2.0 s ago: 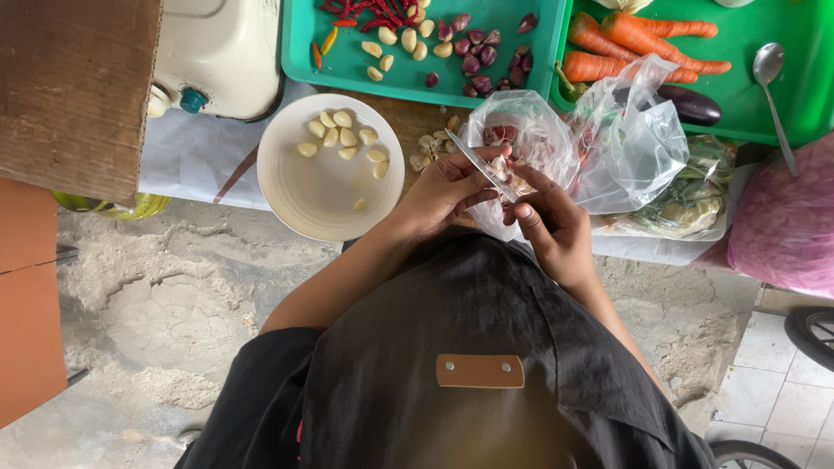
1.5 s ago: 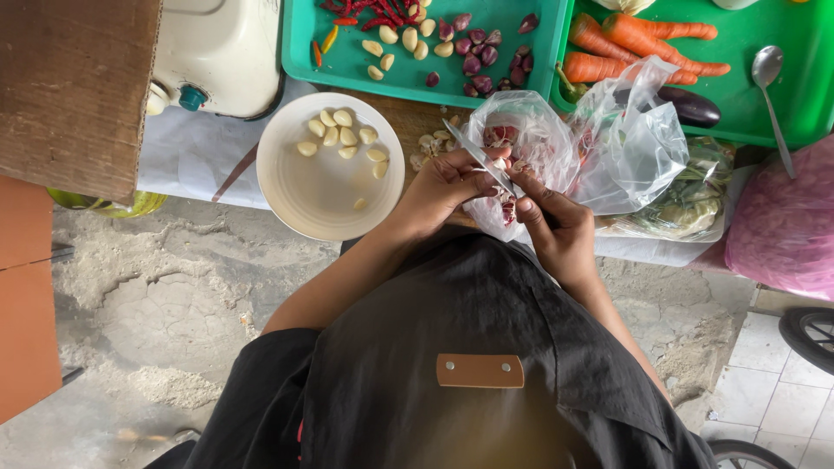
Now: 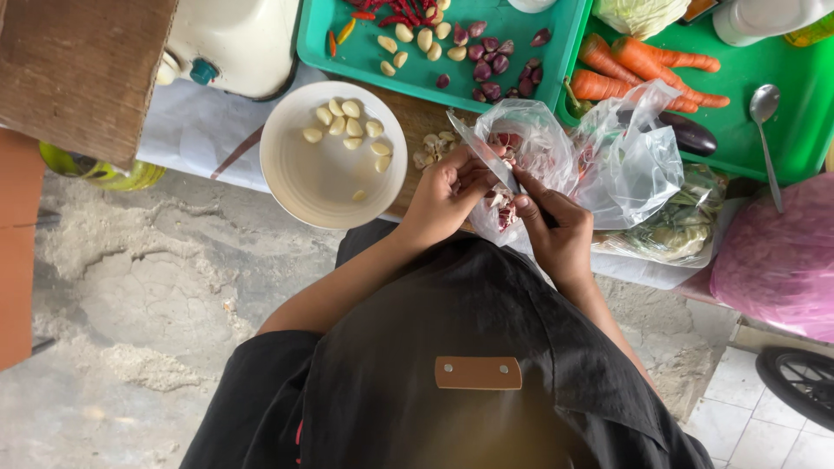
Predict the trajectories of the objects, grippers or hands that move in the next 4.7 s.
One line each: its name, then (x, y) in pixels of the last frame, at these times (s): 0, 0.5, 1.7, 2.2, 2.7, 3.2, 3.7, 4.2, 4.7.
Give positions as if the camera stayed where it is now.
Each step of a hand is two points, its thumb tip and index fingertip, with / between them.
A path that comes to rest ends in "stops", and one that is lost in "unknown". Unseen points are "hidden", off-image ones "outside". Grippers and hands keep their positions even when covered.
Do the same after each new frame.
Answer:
kitchen knife with dark handle: (503, 172) (538, 165) (530, 188) (527, 182) (522, 170) (530, 169) (554, 151) (534, 170) (543, 160)
plump garlic clove: (507, 174) (520, 180) (525, 177) (519, 178) (514, 179) (517, 179) (527, 176) (523, 173) (518, 174)
left hand: (492, 180)/(499, 151) (511, 185)/(518, 161) (520, 193)/(513, 171) (516, 190)/(513, 175) (513, 185)/(515, 168) (511, 186)/(518, 165) (522, 188)/(522, 167) (523, 188)/(521, 168) (510, 182)/(513, 160)
right hand: (517, 197)/(523, 168) (561, 186)/(549, 216) (556, 203)/(545, 165) (552, 199)/(544, 172) (547, 189)/(536, 170) (550, 183)/(532, 170) (577, 169)/(556, 168) (556, 187)/(533, 168) (567, 176)/(539, 189)

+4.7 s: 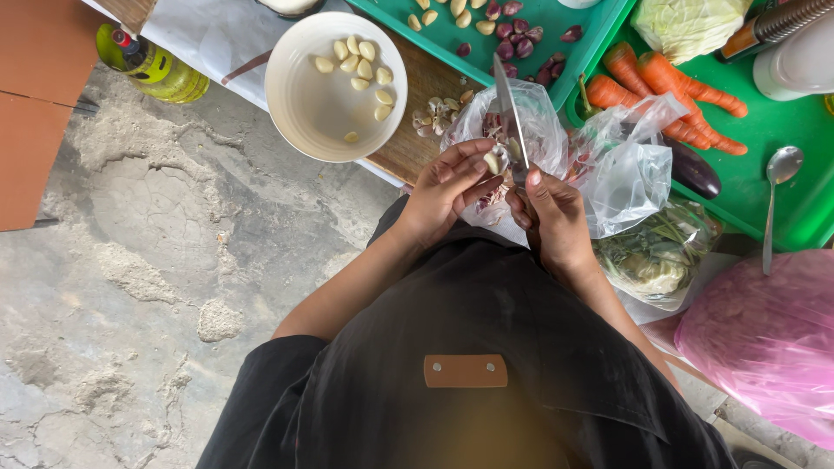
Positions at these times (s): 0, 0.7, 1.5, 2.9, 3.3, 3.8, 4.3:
kitchen knife with dark handle: (517, 151) (514, 159) (492, 169) (494, 175) (496, 171) (519, 166) (516, 175)
right hand: (534, 173)/(507, 181) (526, 176)/(523, 171) (509, 190)/(510, 164) (507, 197)/(511, 163) (511, 193)/(513, 168) (530, 179)/(515, 169) (526, 188)/(533, 167)

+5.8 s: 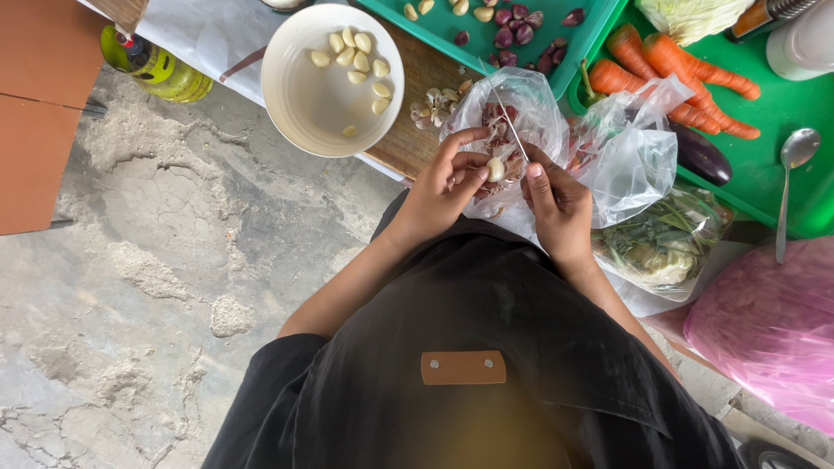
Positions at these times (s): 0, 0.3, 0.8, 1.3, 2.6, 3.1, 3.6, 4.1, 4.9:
kitchen knife with dark handle: (525, 156) (528, 150) (529, 155) (535, 160) (524, 156) (498, 163) (517, 164) (506, 167) (506, 167)
plump garlic clove: (495, 169) (494, 166) (496, 162) (477, 151) (492, 156) (500, 158) (489, 155) stops
left hand: (486, 172)/(490, 133) (484, 170)/(490, 136) (494, 179)/(498, 152) (483, 165)/(476, 143) (480, 160)/(490, 145) (481, 162)/(490, 157) (482, 159)/(492, 146) (481, 160)/(493, 151) (483, 162)/(492, 155)
right hand: (531, 166)/(524, 144) (536, 165)/(528, 146) (537, 175)/(526, 152) (542, 175)/(534, 152) (528, 174)/(519, 152) (513, 186)/(514, 156) (526, 177)/(524, 151) (520, 180)/(513, 164) (520, 182)/(516, 159)

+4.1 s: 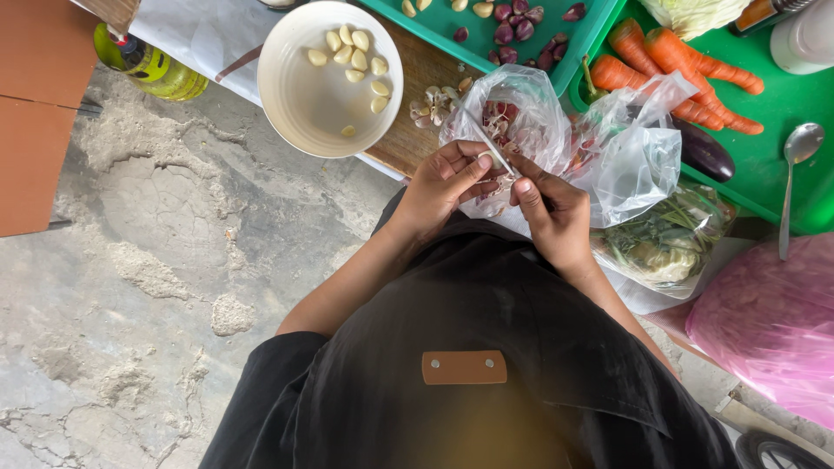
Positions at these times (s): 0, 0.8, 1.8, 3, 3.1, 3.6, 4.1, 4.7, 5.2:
kitchen knife with dark handle: (507, 167) (507, 167) (496, 168) (510, 162) (520, 157) (540, 144) (558, 159) (565, 159) (510, 167)
plump garlic clove: (486, 156) (489, 157) (494, 155) (489, 162) (486, 160) hidden hidden hidden (369, 86)
left hand: (482, 160)/(493, 151) (483, 162)/(492, 155) (487, 171)/(494, 138) (481, 169)/(491, 135) (477, 166)/(488, 134) (380, 115)/(368, 87) (429, 106)/(433, 96) (454, 92)/(452, 83) (491, 153)/(495, 144)
right hand: (521, 180)/(514, 164) (521, 182)/(516, 159) (511, 186)/(508, 162) (524, 178)/(508, 164) (533, 174)/(516, 162) (553, 169)/(542, 141) (523, 182)/(522, 183) (539, 182)/(536, 168) (526, 190)/(531, 155)

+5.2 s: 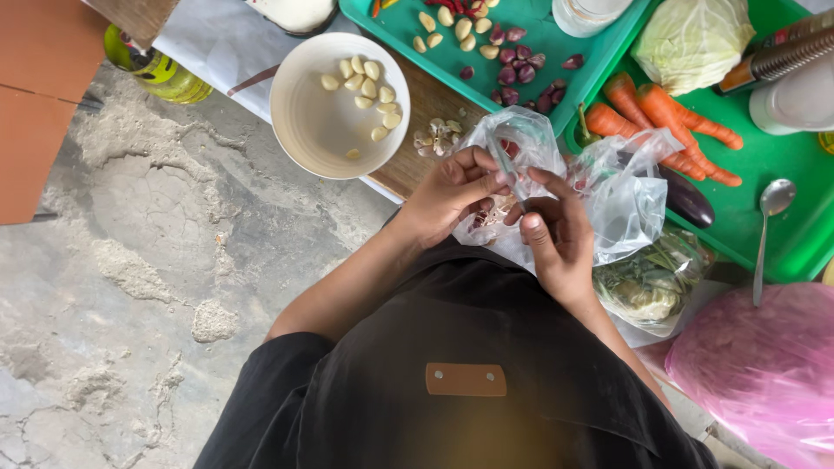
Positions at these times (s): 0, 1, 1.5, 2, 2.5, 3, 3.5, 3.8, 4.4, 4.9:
kitchen knife with dark handle: (516, 193) (535, 182) (512, 192) (519, 184) (537, 169) (521, 189) (547, 166) (511, 195) (498, 194) (525, 186)
small garlic clove: hidden (515, 189) (507, 194) (511, 193) (514, 187) (511, 192) (506, 193) (503, 186) (499, 175) (502, 186)
left hand: (499, 178)/(502, 170) (506, 189)/(511, 189) (500, 187)/(499, 178) (501, 183)/(504, 186) (501, 181)/(518, 176) (497, 185)/(510, 184) (502, 201)/(511, 176) (495, 191)/(504, 168) (487, 187)/(502, 166) (495, 189)/(511, 172)
right hand: (530, 216)/(536, 183) (540, 211)/(525, 184) (521, 215)/(526, 181) (527, 205)/(526, 178) (554, 194)/(525, 208) (529, 204)/(516, 186) (554, 190)/(540, 177) (524, 209)/(528, 184) (510, 213)/(513, 186) (532, 199)/(526, 177)

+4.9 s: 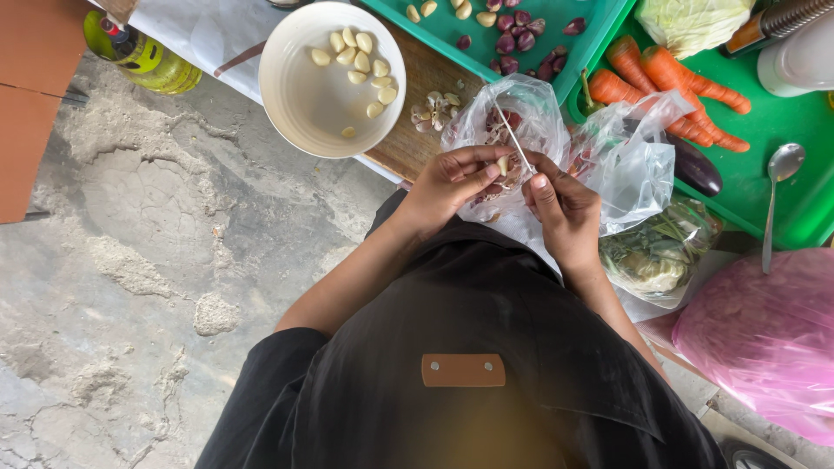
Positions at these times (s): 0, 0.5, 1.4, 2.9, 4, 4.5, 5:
kitchen knife with dark handle: (526, 164) (515, 173) (515, 173) (498, 172) (501, 178) (509, 169) (512, 164)
right hand: (534, 177)/(528, 155) (528, 181)/(531, 166) (528, 186)/(514, 169) (510, 192)/(513, 158) (512, 196)/(515, 159) (520, 188)/(517, 160) (525, 183)/(515, 160)

